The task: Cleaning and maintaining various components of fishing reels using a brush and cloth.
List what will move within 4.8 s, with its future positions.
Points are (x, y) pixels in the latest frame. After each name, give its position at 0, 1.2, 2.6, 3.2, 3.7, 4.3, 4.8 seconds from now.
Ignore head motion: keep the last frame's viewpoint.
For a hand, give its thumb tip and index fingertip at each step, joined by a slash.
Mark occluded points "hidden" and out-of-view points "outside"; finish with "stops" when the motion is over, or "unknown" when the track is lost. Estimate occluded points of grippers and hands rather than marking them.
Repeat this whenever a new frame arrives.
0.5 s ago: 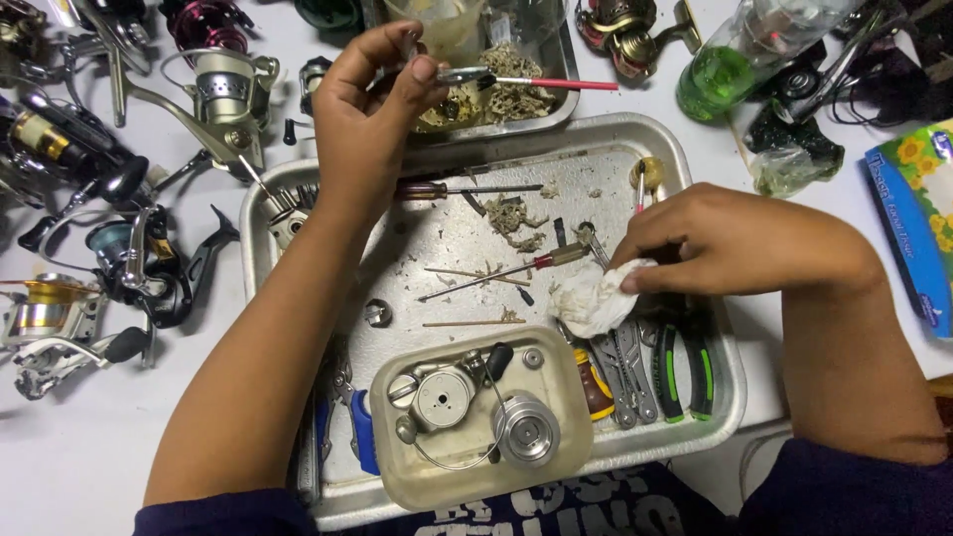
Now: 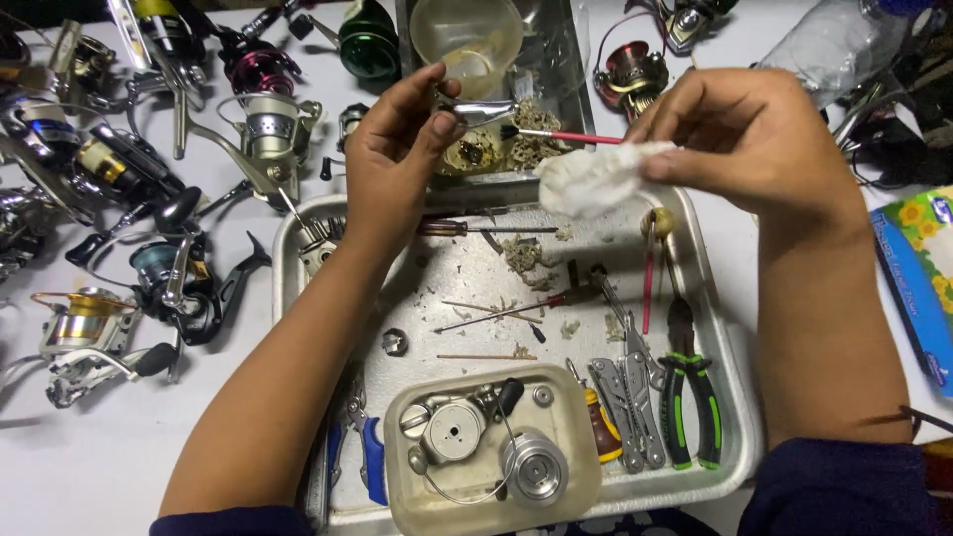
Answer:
white cleaning tissue: (593, 179) (507, 215) (536, 172) (532, 160) (535, 162) (553, 222) (563, 232)
small shiny metal reel part: (471, 109) (475, 105) (503, 141) (499, 136) (493, 133) (505, 149) (527, 160)
left hand: (450, 121)/(442, 74) (460, 128)/(446, 81) (500, 154)/(508, 103) (489, 141)/(494, 88) (492, 145)/(493, 86) (505, 172)/(513, 114) (528, 180)/(539, 135)
right hand: (646, 175)/(658, 151) (537, 190)/(509, 196) (542, 176)/(540, 182) (538, 169)/(536, 167) (539, 173)/(531, 172) (543, 190)/(525, 176) (532, 183)/(535, 187)

